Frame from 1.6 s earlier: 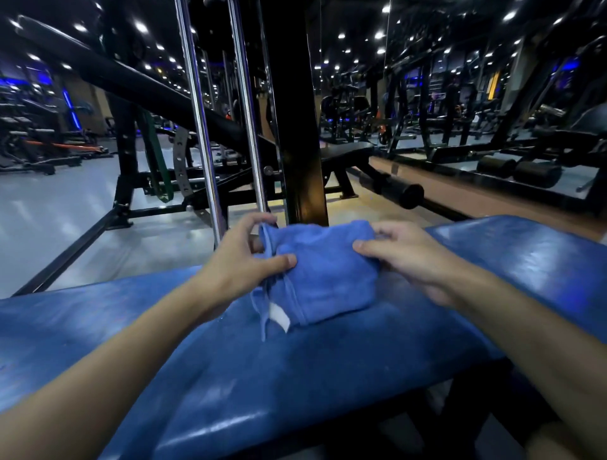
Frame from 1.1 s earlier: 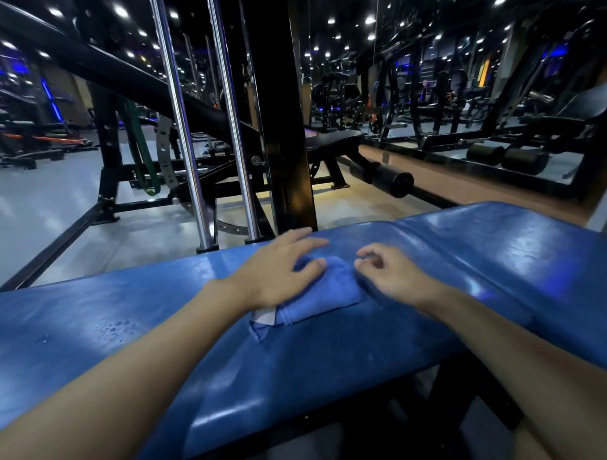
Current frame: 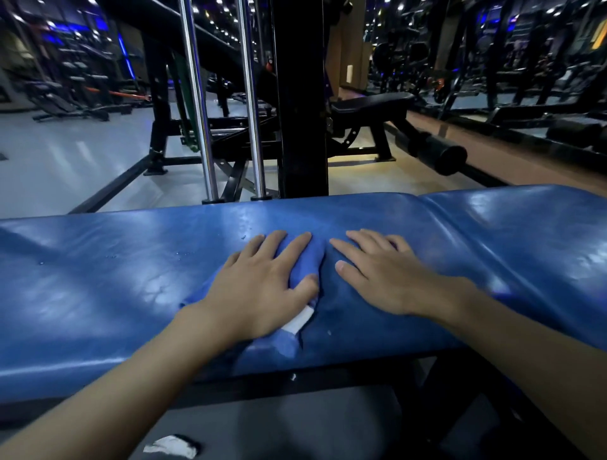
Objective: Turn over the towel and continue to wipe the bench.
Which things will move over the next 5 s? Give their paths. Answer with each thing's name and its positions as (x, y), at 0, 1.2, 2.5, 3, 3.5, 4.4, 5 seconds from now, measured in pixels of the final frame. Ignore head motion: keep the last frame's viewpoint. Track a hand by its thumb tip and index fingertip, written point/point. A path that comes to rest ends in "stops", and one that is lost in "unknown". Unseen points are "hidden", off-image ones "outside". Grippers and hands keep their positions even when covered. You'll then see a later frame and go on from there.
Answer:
blue towel with white tag: (283, 288) (281, 275) (264, 250) (268, 218) (247, 304) (250, 271) (255, 228)
left hand: (312, 275)/(307, 231) (310, 268)/(302, 226) (287, 237)/(281, 209) (285, 211)/(281, 192) (276, 296)/(283, 244) (277, 262)/(282, 226) (274, 217)/(274, 195)
right hand: (337, 261)/(332, 239) (328, 255)/(320, 236) (305, 249)/(303, 229) (306, 247)/(303, 230) (306, 237)/(303, 224) (310, 237)/(302, 224) (295, 238)/(297, 223)

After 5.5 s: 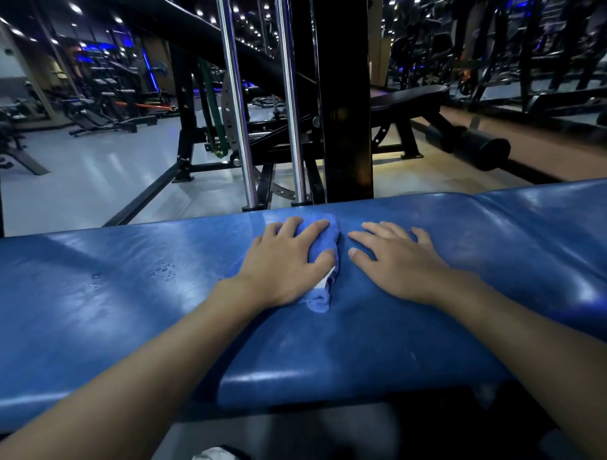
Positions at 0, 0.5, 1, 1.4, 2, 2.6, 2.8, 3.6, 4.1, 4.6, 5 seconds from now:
blue towel with white tag: (303, 260) (296, 284) (299, 227) (276, 341) (292, 218) (265, 341) (268, 315) (265, 282) (258, 284) (269, 225) (240, 320)
left hand: (330, 250)/(326, 220) (325, 270)/(322, 231) (316, 219)/(313, 200) (314, 332)/(313, 270) (306, 207)/(302, 191) (302, 333)/(305, 272) (300, 296)/(300, 247) (294, 270)/(293, 234) (280, 268)/(283, 231) (286, 215)/(281, 198) (270, 310)/(277, 257)
right hand: (351, 246)/(349, 229) (345, 242)/(339, 228) (342, 244)/(337, 231) (341, 246)/(339, 238) (330, 246)/(327, 230) (329, 246)/(328, 233) (320, 247)/(319, 226) (320, 251)/(319, 232) (311, 250)/(309, 233) stops

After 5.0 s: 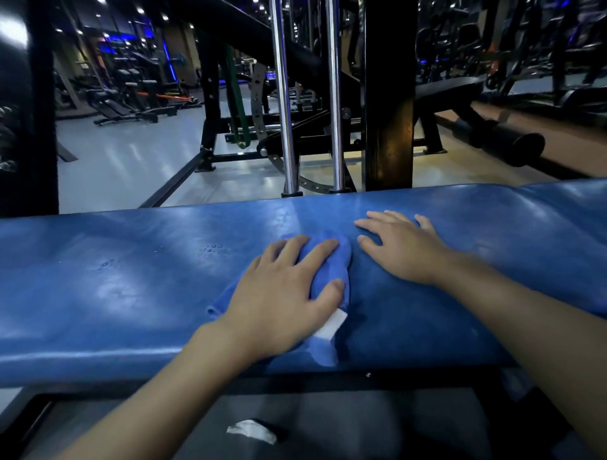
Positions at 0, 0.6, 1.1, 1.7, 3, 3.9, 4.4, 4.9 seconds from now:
blue towel with white tag: (303, 292) (300, 240) (299, 217) (280, 293) (275, 305) (274, 257) (261, 268) (265, 216)
left hand: (337, 282)/(334, 237) (321, 224)/(319, 201) (319, 209)/(316, 193) (309, 279)/(317, 235) (305, 288)/(306, 241) (300, 244)/(297, 216) (282, 252)/(284, 219) (281, 206)/(275, 190)
right hand: (360, 234)/(355, 219) (343, 233)/(335, 220) (339, 235)/(334, 220) (337, 228)/(330, 214) (328, 233)/(325, 216) (323, 237)/(323, 220) (306, 235)/(305, 217) (307, 234)/(306, 216)

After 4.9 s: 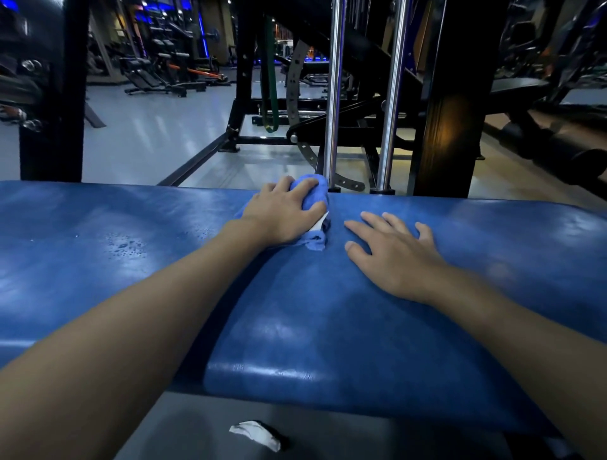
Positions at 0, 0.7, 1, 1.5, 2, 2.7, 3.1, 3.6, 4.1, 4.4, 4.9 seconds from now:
blue towel with white tag: (300, 211) (272, 309) (290, 224) (281, 248) (263, 297) (274, 215) (217, 328) (257, 218) (245, 242) (197, 321) (239, 223)
left hand: (320, 203)/(314, 182) (307, 290)/(310, 239) (312, 211)/(307, 187) (315, 237)/(307, 207) (300, 278)/(299, 231) (296, 207)/(292, 183) (253, 328)/(264, 256) (276, 208)/(274, 183) (271, 234)/(269, 202) (228, 317)/(245, 249) (260, 216)/(260, 189)
right hand: (350, 239)/(347, 218) (339, 235)/(341, 212) (339, 235)/(338, 215) (338, 235)/(339, 216) (320, 238)/(319, 214) (319, 239)/(316, 218) (316, 238)/(315, 214) (300, 239)/(299, 217) (299, 239)/(300, 218) (298, 235)/(297, 228) (280, 240)/(284, 221)

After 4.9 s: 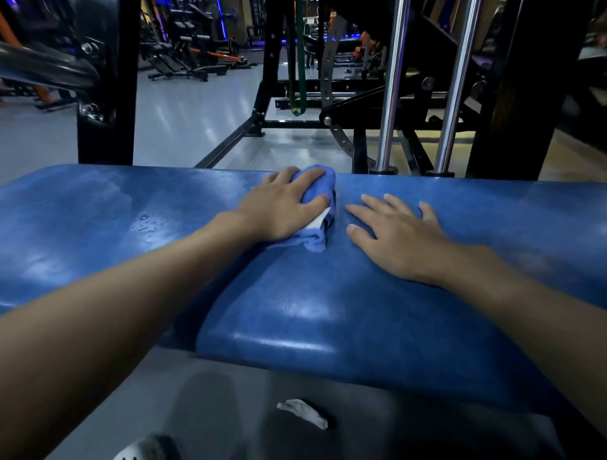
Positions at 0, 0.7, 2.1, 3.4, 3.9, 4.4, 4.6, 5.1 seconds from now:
blue towel with white tag: (302, 206) (279, 285) (254, 285) (224, 293) (270, 181) (232, 251) (210, 294) (259, 198)
left hand: (327, 198)/(320, 171) (311, 281)/(312, 223) (291, 285)/(298, 224) (259, 286)/(271, 226) (292, 172)/(287, 157) (262, 246)/(269, 202) (243, 288)/(259, 227) (281, 190)/(281, 163)
right hand: (349, 223)/(347, 203) (349, 224)/(347, 206) (336, 211)/(331, 197) (319, 216)/(321, 200) (312, 225)/(314, 202) (312, 225)/(315, 203) (310, 221)/(314, 201) (299, 224)/(304, 199)

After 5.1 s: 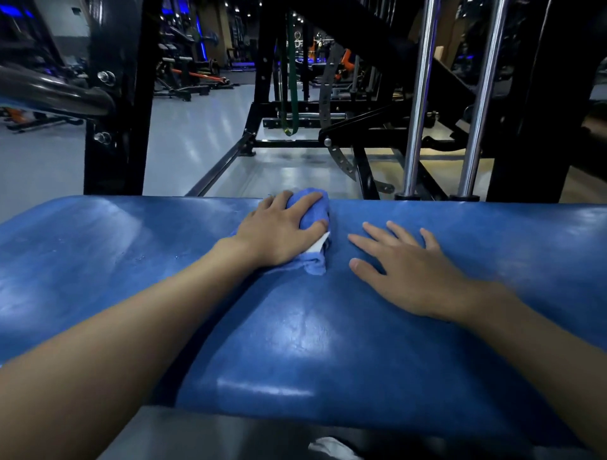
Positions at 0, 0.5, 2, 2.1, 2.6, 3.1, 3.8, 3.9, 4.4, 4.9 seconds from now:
blue towel with white tag: (298, 230) (295, 243) (262, 304) (253, 330) (272, 238) (269, 235) (251, 264) (257, 238) (257, 228) (204, 339)
left hand: (325, 222)/(318, 193) (324, 239)/(317, 202) (300, 326)/(303, 247) (296, 362)/(299, 263) (303, 253)/(298, 204) (299, 244)/(292, 203) (280, 287)/(283, 220) (283, 256)/(283, 203) (284, 241)/(278, 198) (253, 370)/(259, 268)
right hand: (352, 258)/(348, 230) (353, 258)/(349, 230) (343, 256)/(340, 233) (340, 247)/(335, 229) (319, 253)/(318, 232) (323, 251)/(318, 232) (304, 245)/(305, 225) stops

